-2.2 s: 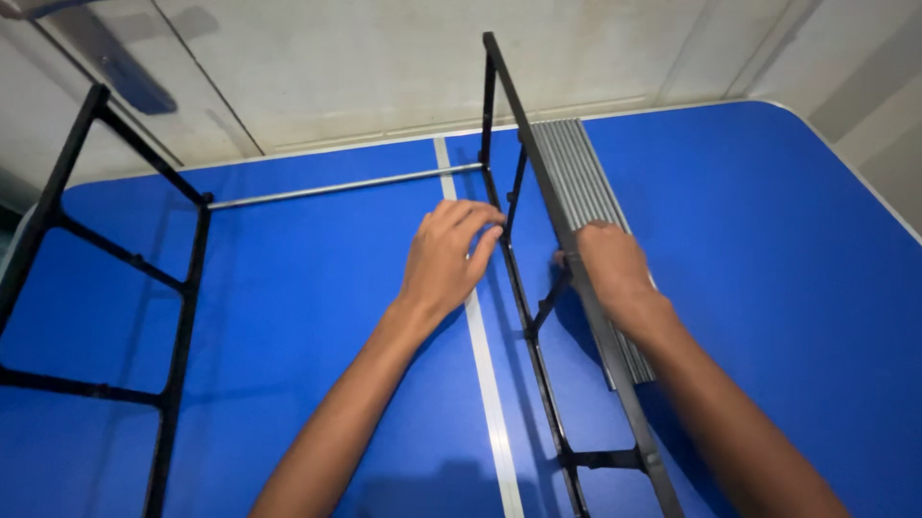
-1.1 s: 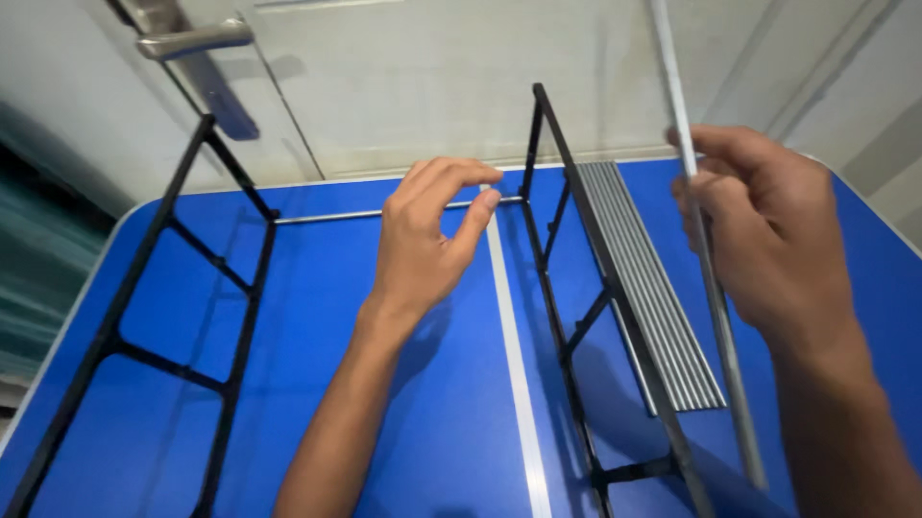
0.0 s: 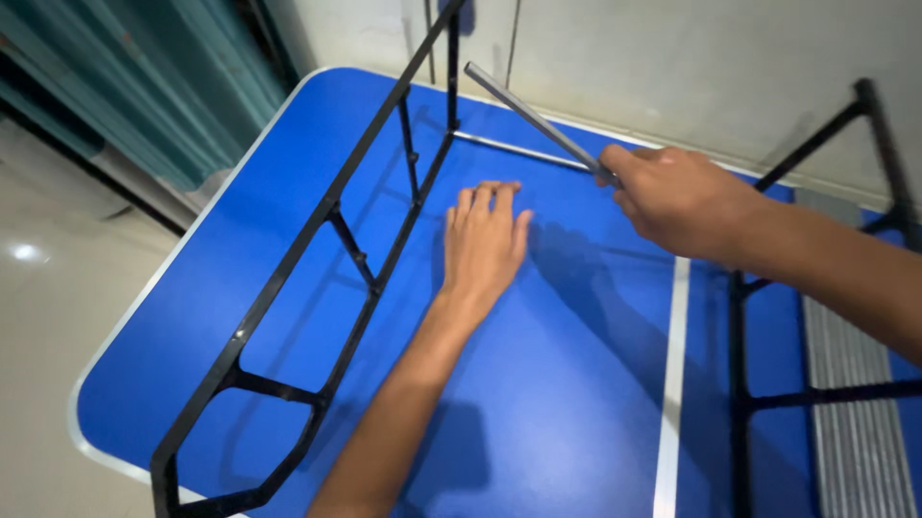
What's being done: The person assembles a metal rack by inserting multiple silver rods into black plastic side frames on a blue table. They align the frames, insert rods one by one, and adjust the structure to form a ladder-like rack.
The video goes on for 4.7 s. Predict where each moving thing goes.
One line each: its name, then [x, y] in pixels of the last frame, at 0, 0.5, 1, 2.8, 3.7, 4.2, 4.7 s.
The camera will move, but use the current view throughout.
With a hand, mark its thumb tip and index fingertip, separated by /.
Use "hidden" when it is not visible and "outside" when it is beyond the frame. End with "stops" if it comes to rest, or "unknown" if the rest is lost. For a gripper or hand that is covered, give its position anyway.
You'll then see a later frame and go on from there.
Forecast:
black plastic side frame: [353, 245] [340, 253] [356, 246] [365, 216] stops
black plastic side frame: [821, 360] [821, 360] [821, 360] [821, 360] [792, 366] [780, 364] [755, 349]
silver metal rod: [619, 180] [576, 211] [580, 234] [575, 232] [558, 230] [552, 231] [561, 231]
left hand: [529, 216]/[515, 183] [477, 234]/[428, 213] [473, 240]/[431, 228] [619, 281]/[611, 252] [707, 274]/[721, 267] [705, 272]/[723, 268] [746, 272]/[762, 262]
right hand: [615, 197]/[607, 175] [583, 225]/[555, 205] [570, 234]/[519, 207] unknown

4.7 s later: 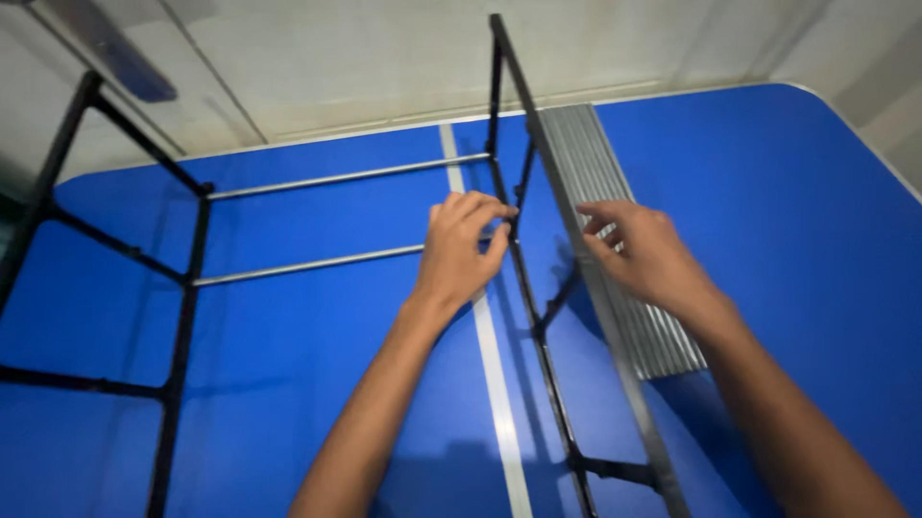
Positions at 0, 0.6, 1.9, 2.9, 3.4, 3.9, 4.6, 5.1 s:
black plastic side frame: [94, 338] [94, 338] [94, 338] [94, 338] [94, 338] [79, 378] [90, 370] [99, 369]
silver metal rod: hidden [654, 238] [689, 230] [205, 224] [326, 291] [334, 335] [348, 338] [342, 346]
left hand: [503, 227]/[510, 212] [751, 256]/[724, 209] [574, 179]/[573, 129] [247, 274]/[218, 242] [238, 364]/[199, 353] [250, 418]/[194, 416] stops
right hand: [586, 242]/[584, 210] [667, 262]/[670, 253] [691, 247]/[698, 226] [306, 280]/[300, 260] [354, 294]/[355, 281] [364, 325]/[352, 319] [374, 324]/[354, 317] [369, 342]/[356, 329]

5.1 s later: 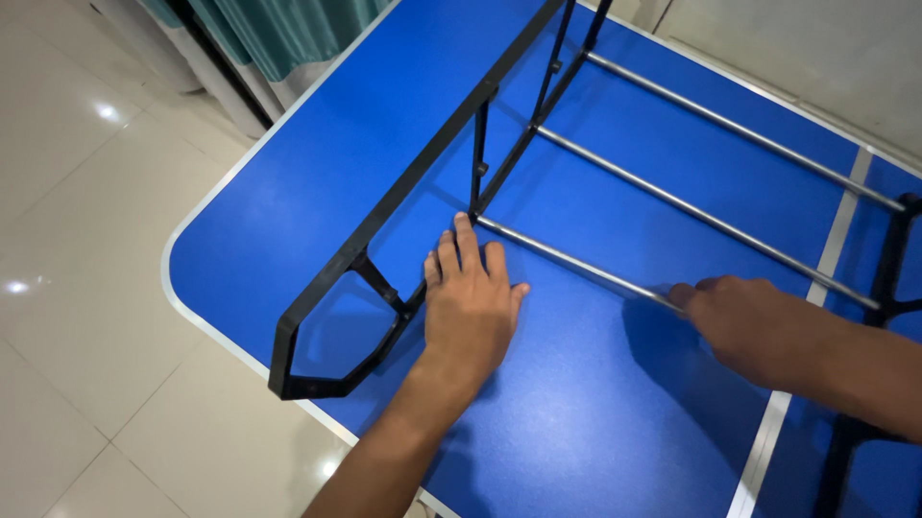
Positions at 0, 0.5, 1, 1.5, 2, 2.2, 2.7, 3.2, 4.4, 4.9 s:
black plastic side frame: [478, 158] [480, 159] [476, 157] [479, 140] stops
black plastic side frame: [876, 417] [876, 417] [876, 417] [876, 417] outside outside outside outside [893, 359] [893, 359]
silver metal rod: [663, 299] [669, 286] [655, 307] [668, 301] [663, 295] [665, 295] [665, 295] [667, 290] [650, 277] [650, 277]
left hand: [525, 291]/[488, 249] [527, 294]/[490, 251] [526, 295]/[491, 253] [703, 384]/[720, 338] [806, 384]/[859, 380] [820, 387]/[853, 380] [824, 389]/[850, 387] [830, 389]/[857, 387] outside outside
right hand: [724, 327]/[680, 292] [725, 316]/[690, 291] [676, 325]/[671, 304] outside [831, 434]/[864, 409] [847, 426]/[870, 402] [848, 425]/[867, 412] [842, 424]/[854, 403] outside outside

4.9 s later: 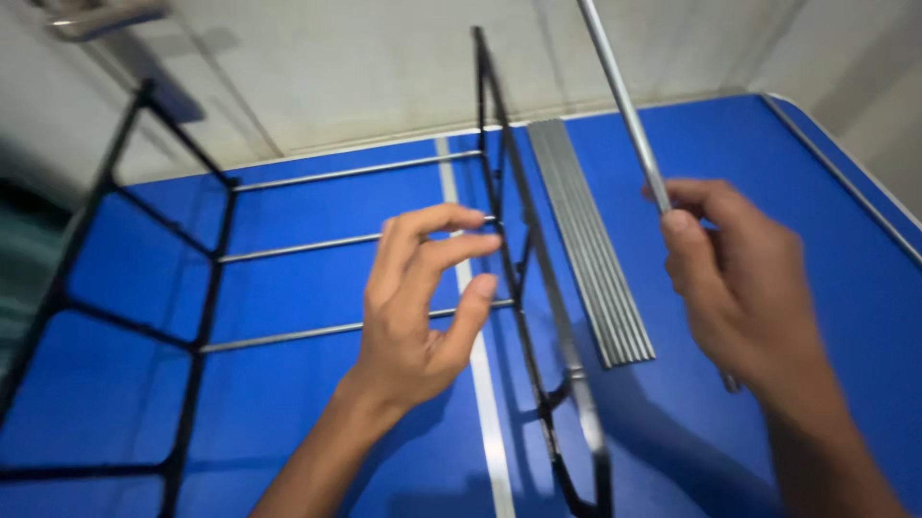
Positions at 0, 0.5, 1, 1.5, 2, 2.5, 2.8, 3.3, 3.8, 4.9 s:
black plastic side frame: [130, 325] [130, 325] [130, 325] [136, 335] [138, 345] [147, 343] [158, 334] [153, 328] [153, 328] [154, 317]
black plastic side frame: [524, 266] [524, 266] [524, 266] [524, 266] [524, 266] [524, 266] [524, 266] [524, 266] [524, 266] [522, 227]
silver metal rod: [357, 327] [357, 327] [357, 327] [357, 327] [357, 327] [357, 327] [357, 327] [357, 327] [357, 327] [369, 307]
silver metal rod: [653, 176] [293, 278] [408, 318] [462, 363] [463, 373] [458, 396] [463, 407] [429, 431] [395, 440] [396, 409]
left hand: [484, 274]/[484, 237] [147, 311]/[163, 279] [293, 455]/[254, 438] [260, 496]/[217, 498] [256, 496]/[210, 499] [260, 497]/[216, 496] [266, 495]/[226, 493] [363, 473]/[335, 435] [480, 431]/[505, 400] [485, 400]/[511, 366]
right hand: [670, 228]/[655, 209] [263, 380]/[261, 343] [385, 365]/[385, 353] [412, 383]/[399, 377] [395, 405]/[391, 393] [382, 449]/[398, 436] [376, 466]/[389, 444] [401, 395]/[384, 364] [574, 378]/[563, 347] [562, 368]/[557, 344]

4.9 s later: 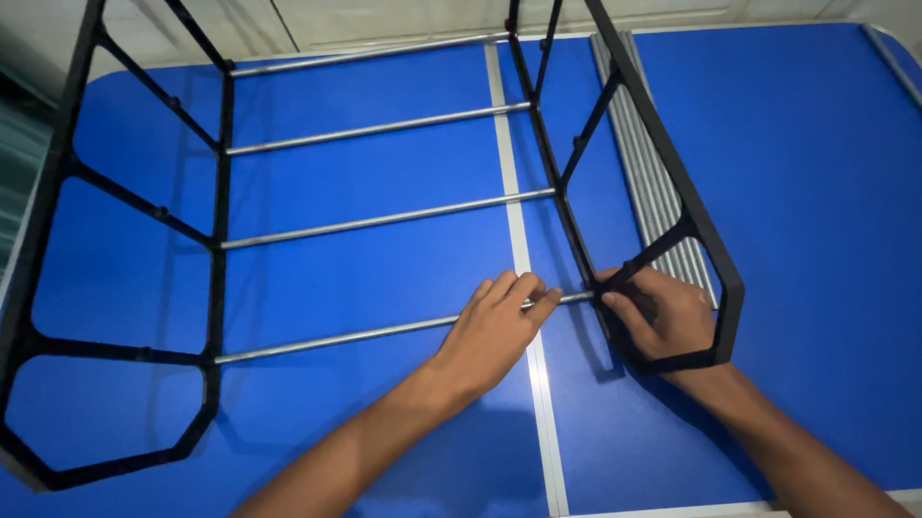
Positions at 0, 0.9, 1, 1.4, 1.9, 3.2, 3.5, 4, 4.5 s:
black plastic side frame: [147, 206] [150, 229] [147, 238] [150, 223] hidden [88, 231] stops
silver metal rod: [370, 55] [359, 62] [353, 70] [354, 63] [333, 51] stops
silver metal rod: [379, 128] [374, 138] [368, 145] [366, 138] [331, 130] stops
silver metal rod: [406, 328] [411, 342] [412, 348] [396, 341] hidden [452, 325] stops
silver metal rod: [896, 69] [896, 69] [896, 69] [896, 69] [896, 69] outside [472, 4] [412, 119] [436, 166]
left hand: [523, 323]/[554, 290] [542, 316]/[568, 288] [541, 317]/[570, 288] [577, 291]/[588, 259] outside outside [422, 44]/[501, 0] [348, 113]/[354, 57] [345, 131]/[318, 89]
right hand: [608, 296]/[605, 271] [612, 290]/[606, 269] [611, 290]/[604, 269] [616, 283]/[607, 261] [883, 251]/[904, 214] [897, 188]/[872, 92] [534, 175]/[521, 138] [437, 195]/[421, 153] [431, 199]/[426, 169]

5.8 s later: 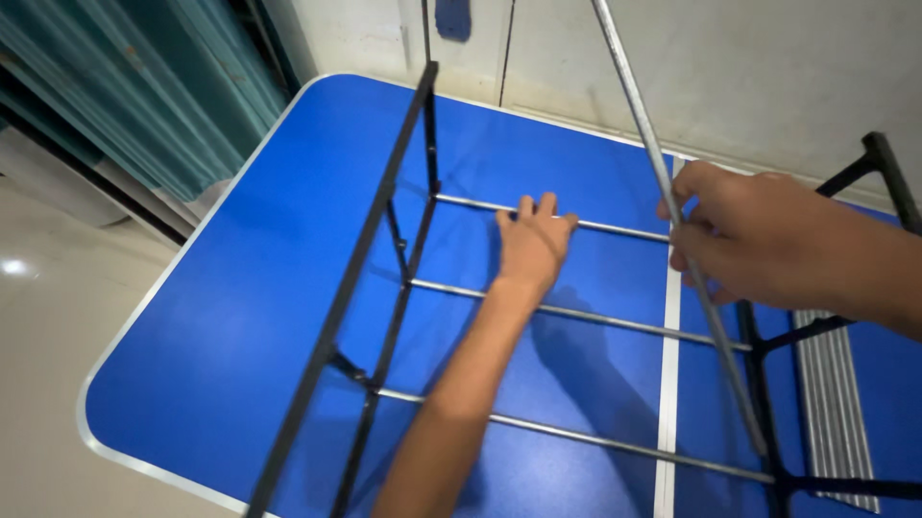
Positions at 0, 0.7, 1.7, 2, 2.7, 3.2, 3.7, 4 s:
black plastic side frame: [360, 345] [389, 343] [377, 347] [376, 347] [375, 350] [374, 344] [406, 328] [406, 328]
black plastic side frame: [836, 396] [745, 340] stops
silver metal rod: [576, 223] [593, 235] stops
silver metal rod: [579, 314] [601, 338] stops
silver metal rod: [677, 223] [631, 182] [609, 235] [608, 234] [617, 214] [620, 220] [650, 200] [622, 193]
left hand: [563, 235]/[569, 228] [497, 191]/[490, 180] [457, 189]/[434, 151] [457, 191]/[432, 152] [457, 199]/[438, 154] [486, 190]/[446, 150] [733, 255]/[747, 232] [765, 256]/[792, 221]
right hand: [681, 227]/[680, 226] [631, 193]/[622, 175] [616, 244]/[618, 237] [609, 247]/[613, 236] [643, 231]/[608, 205] [637, 220]/[621, 187] outside outside

